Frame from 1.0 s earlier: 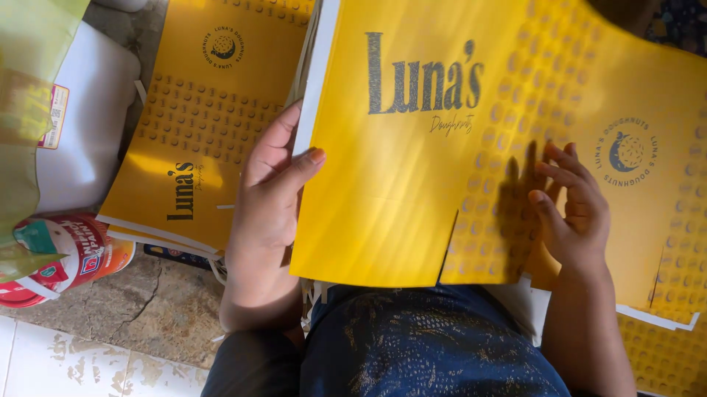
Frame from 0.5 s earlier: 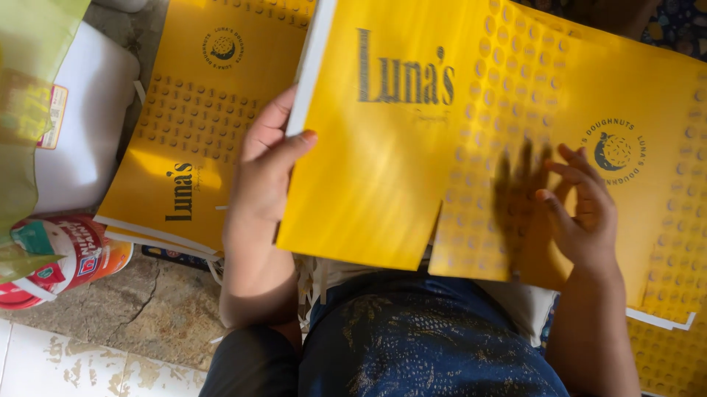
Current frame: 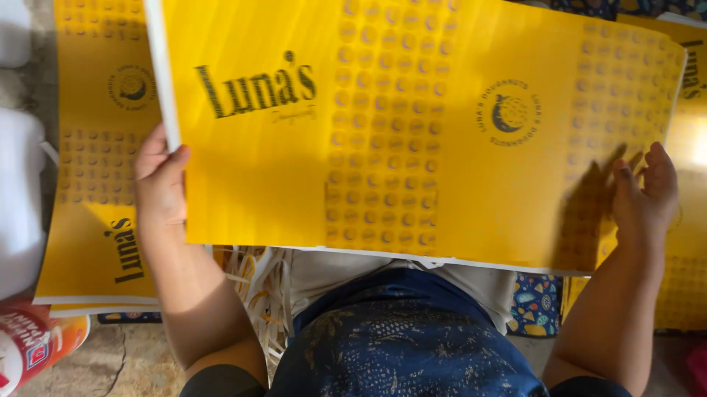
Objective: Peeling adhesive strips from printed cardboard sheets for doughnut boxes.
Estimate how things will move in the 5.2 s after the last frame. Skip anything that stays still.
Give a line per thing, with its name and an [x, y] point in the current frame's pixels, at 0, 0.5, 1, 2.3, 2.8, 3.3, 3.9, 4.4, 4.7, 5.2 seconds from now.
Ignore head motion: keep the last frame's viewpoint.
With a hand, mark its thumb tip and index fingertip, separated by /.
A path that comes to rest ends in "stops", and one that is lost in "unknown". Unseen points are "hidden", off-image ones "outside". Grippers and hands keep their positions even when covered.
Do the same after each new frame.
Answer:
yellow Luna's Doughnuts printed cardboard sheet: [442, 112] [430, 123] [406, 141] [386, 98] [378, 93] [346, 93] [348, 90] [370, 95] [378, 93] [380, 84]
left hand: [190, 151]/[175, 121] [182, 180]/[169, 153] [154, 196]/[141, 161] [123, 148]/[131, 120] [113, 147]/[106, 134] [122, 146]/[110, 111] [123, 143]/[109, 109] [129, 154]/[116, 117] [135, 154]/[118, 116] [125, 157]/[103, 119]
right hand: [623, 162]/[655, 147] [621, 188]/[665, 168] [624, 215]/[634, 195] [469, 183]/[502, 137] [507, 200]/[516, 152] [573, 213]/[525, 200] [536, 221]/[500, 197] [434, 58]/[439, 14] [460, 21]/outside [574, 27]/[601, 27]

